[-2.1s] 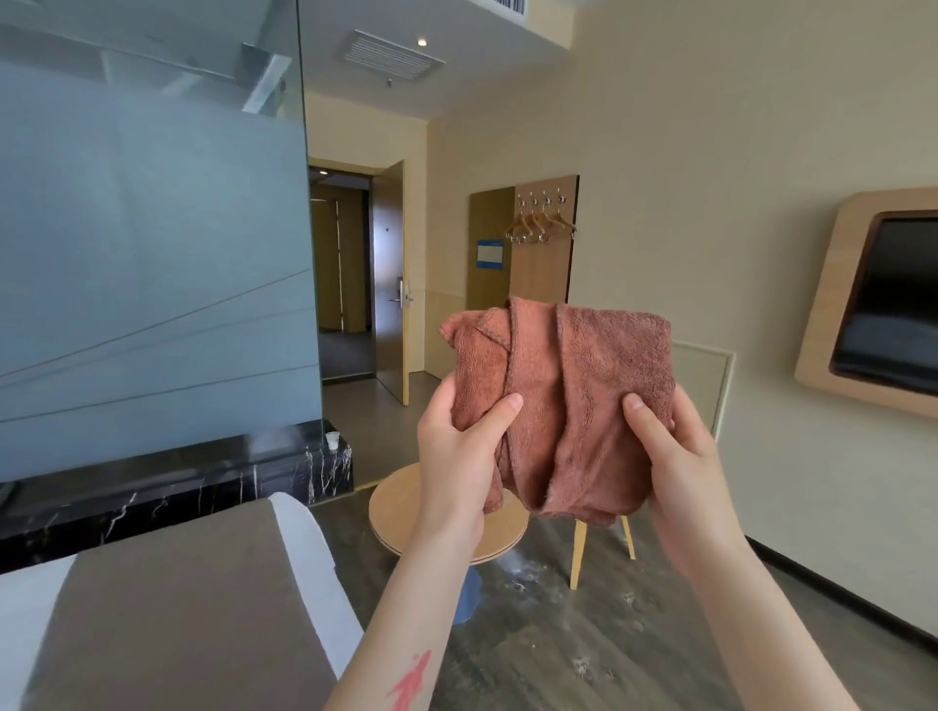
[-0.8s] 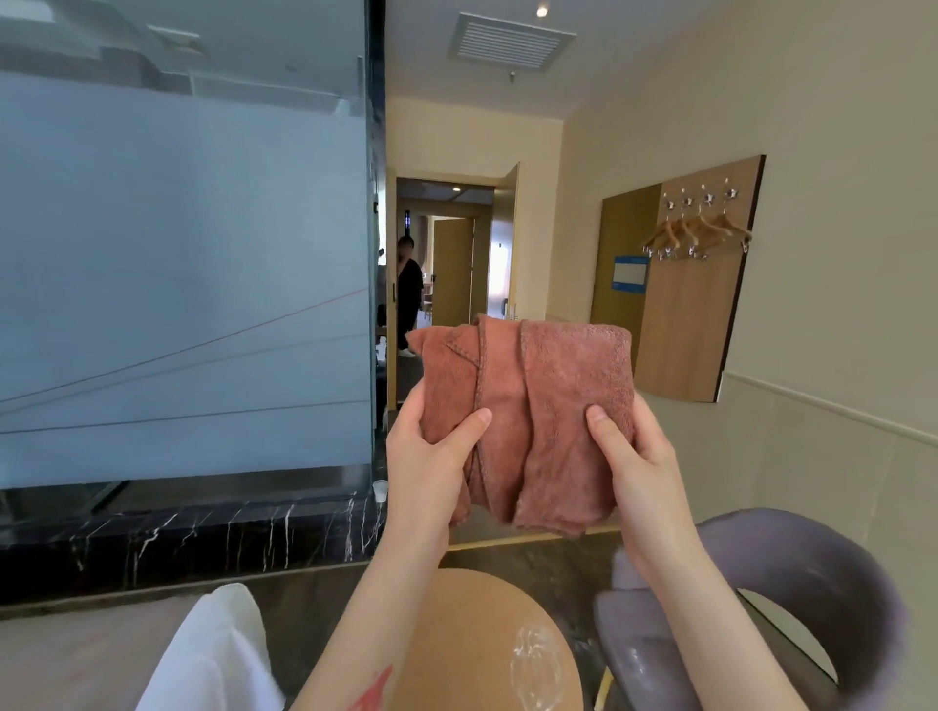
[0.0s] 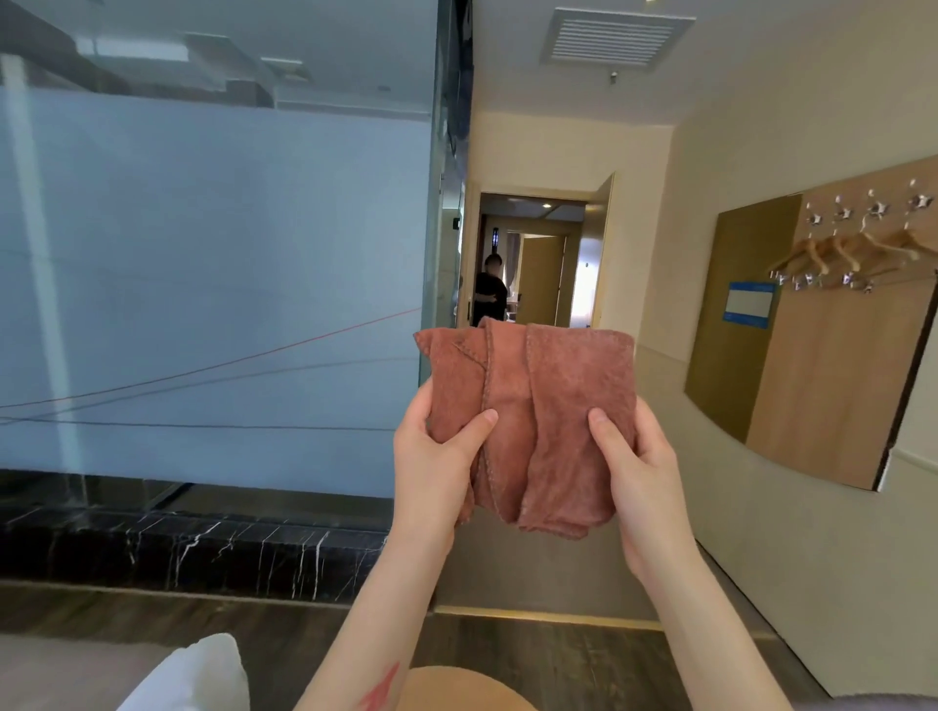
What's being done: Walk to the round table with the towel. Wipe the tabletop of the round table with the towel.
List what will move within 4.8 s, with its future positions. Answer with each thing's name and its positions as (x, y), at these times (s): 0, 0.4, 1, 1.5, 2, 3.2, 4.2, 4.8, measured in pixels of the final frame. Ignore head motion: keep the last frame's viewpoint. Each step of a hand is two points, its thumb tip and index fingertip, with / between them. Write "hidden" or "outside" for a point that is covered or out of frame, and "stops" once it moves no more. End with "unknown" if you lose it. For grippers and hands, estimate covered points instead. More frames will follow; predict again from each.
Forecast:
reddish-brown towel: (531, 424) (506, 424) (475, 519) (475, 545) (482, 700) outside outside outside
left hand: (496, 412)/(469, 367) (477, 414)/(459, 379) (450, 511)/(428, 486) (453, 538)/(433, 513) (458, 689)/(441, 659) outside outside outside
right hand: (591, 402)/(602, 377) (555, 409)/(558, 385) (512, 508)/(516, 491) (509, 536)/(512, 517) (511, 690)/(519, 673) outside outside outside

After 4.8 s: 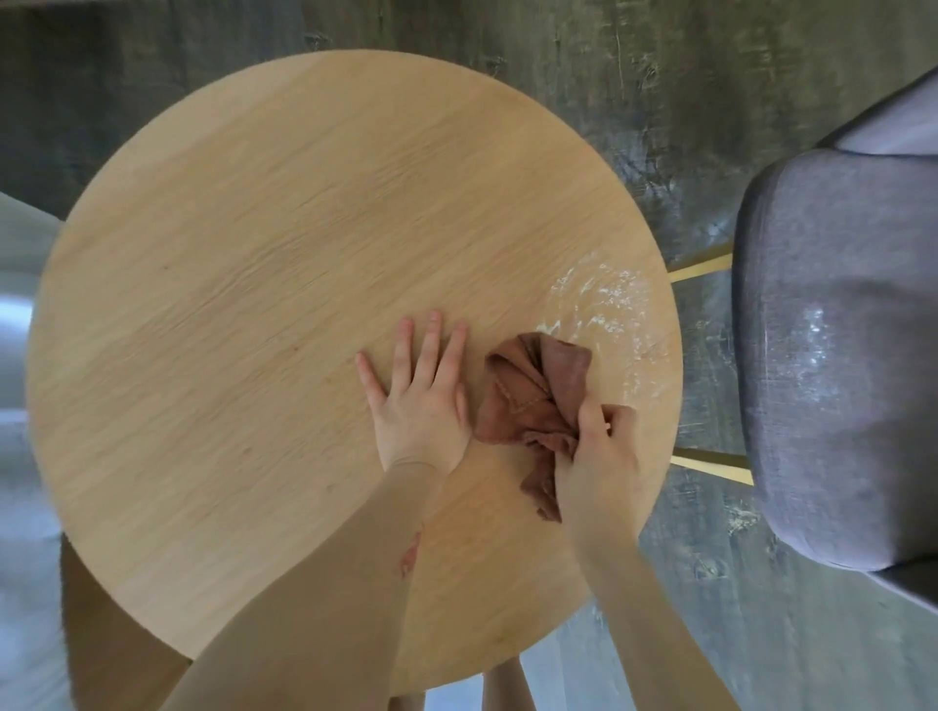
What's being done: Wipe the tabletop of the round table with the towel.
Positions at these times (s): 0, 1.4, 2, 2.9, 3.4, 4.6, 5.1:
reddish-brown towel: (539, 408) (698, 408) (710, 395) (700, 333) (467, 324) (533, 500) (562, 358)
left hand: (461, 380)/(457, 324) (456, 369)/(455, 315) (458, 370)/(456, 316) (458, 374)/(450, 315) (457, 385)/(445, 378) (458, 370)/(450, 315) (463, 375)/(454, 318)
right hand: (566, 441)/(580, 394) (710, 448)/(727, 418) (721, 441)/(732, 404) (747, 352)/(756, 322) (503, 323)/(497, 278) (569, 551)/(567, 489) (596, 400)/(600, 340)

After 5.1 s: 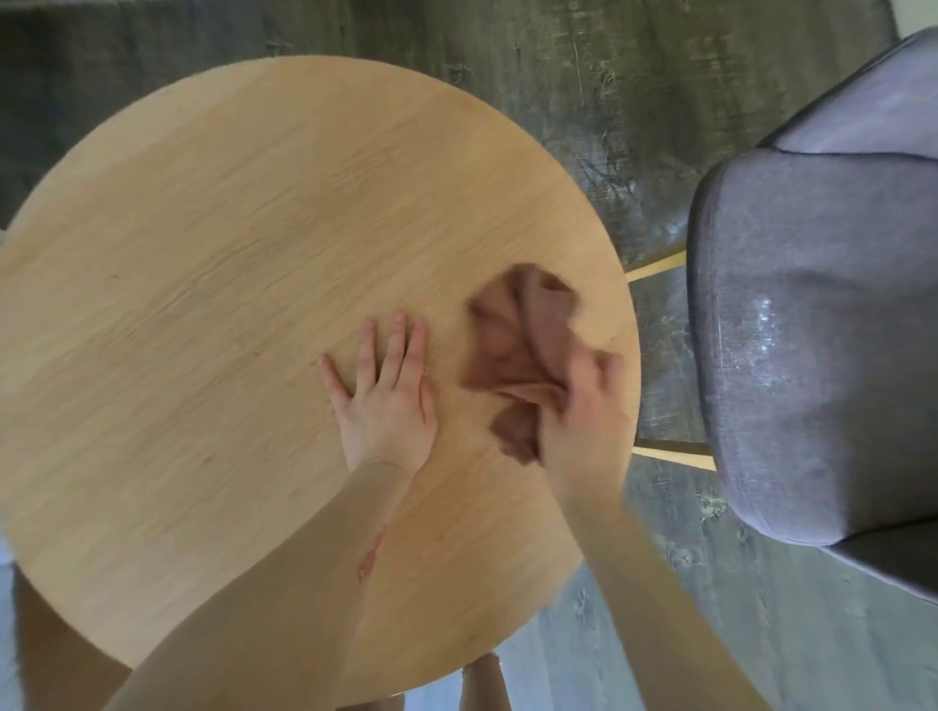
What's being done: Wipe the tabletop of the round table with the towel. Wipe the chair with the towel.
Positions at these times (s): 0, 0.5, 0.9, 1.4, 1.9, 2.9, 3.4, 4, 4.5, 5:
reddish-brown towel: (522, 352) (692, 308) (463, 292) (518, 358) (710, 455) (758, 353) outside (870, 369) (853, 314) (792, 339)
left hand: (427, 374)/(417, 318) (423, 370)/(413, 315) (423, 377)/(412, 337) (433, 374)/(412, 314) (421, 368)/(415, 313) (808, 368)/(723, 321) outside/(937, 374) (909, 374)/(825, 352) (864, 346)/(843, 292) (807, 364)/(807, 309)
right hand: (556, 392)/(558, 334) (721, 333)/(726, 294) (508, 300)/(497, 252) (557, 391)/(563, 333) (730, 509)/(751, 464) (758, 471)/(790, 376) outside outside outside (851, 317)/(834, 289)

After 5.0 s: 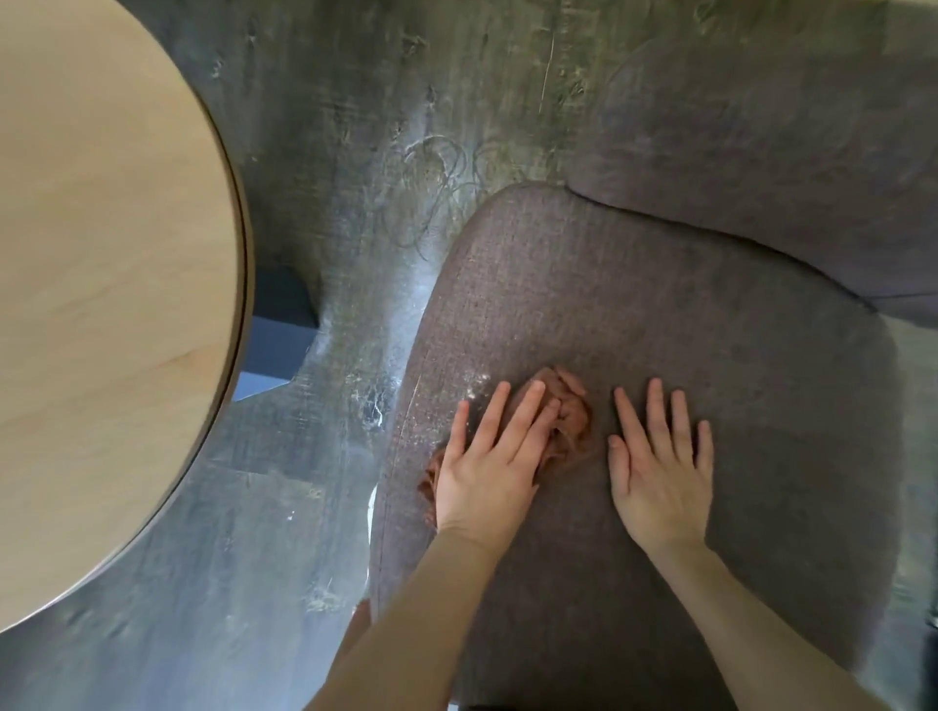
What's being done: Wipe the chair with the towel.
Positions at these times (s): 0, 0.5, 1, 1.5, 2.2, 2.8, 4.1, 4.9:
reddish-brown towel: (520, 432) (510, 418) (540, 362) (356, 317) (341, 424) (338, 374) (436, 333) (452, 331)
left hand: (532, 471)/(544, 401) (500, 426)/(525, 386) (544, 368)/(578, 333) (353, 333)/(342, 288) (332, 457)/(327, 398) (329, 393)/(322, 358) (420, 352)/(441, 286) (429, 366)/(461, 297)

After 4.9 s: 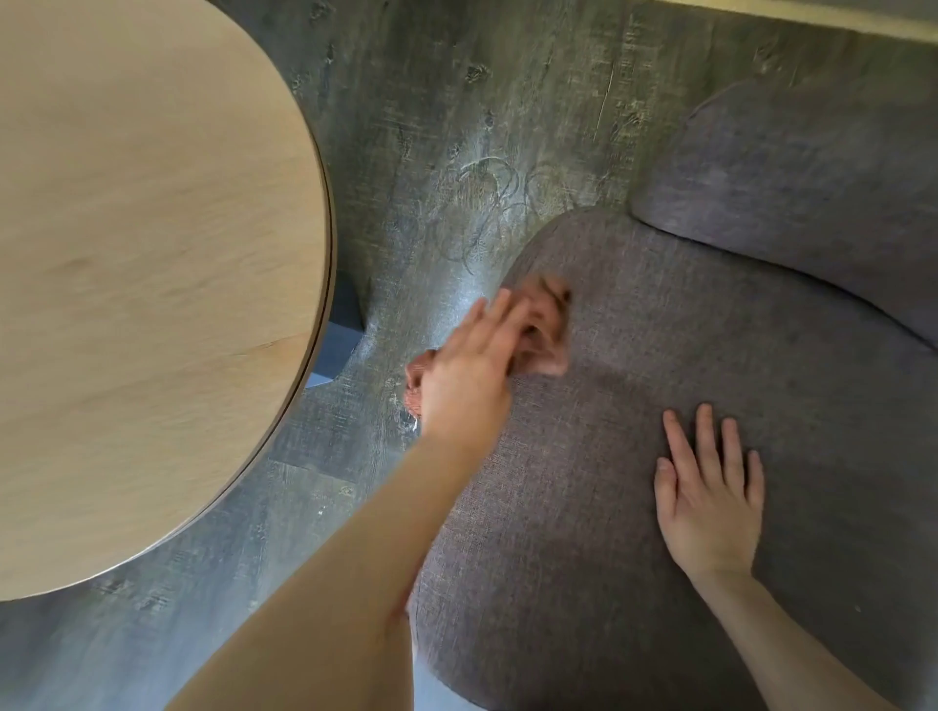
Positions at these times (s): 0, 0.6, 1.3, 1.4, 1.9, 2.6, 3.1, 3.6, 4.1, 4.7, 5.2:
reddish-brown towel: (510, 342) (398, 354) (479, 389) (545, 352) hidden hidden outside outside outside outside outside
left hand: (485, 373)/(521, 310) (375, 389)/(392, 331) (439, 419)/(466, 360) (511, 383)/(532, 327) unknown
right hand: (666, 458)/(677, 413) (662, 459)/(671, 416) (690, 459)/(710, 406) (735, 456)/(759, 399) unknown

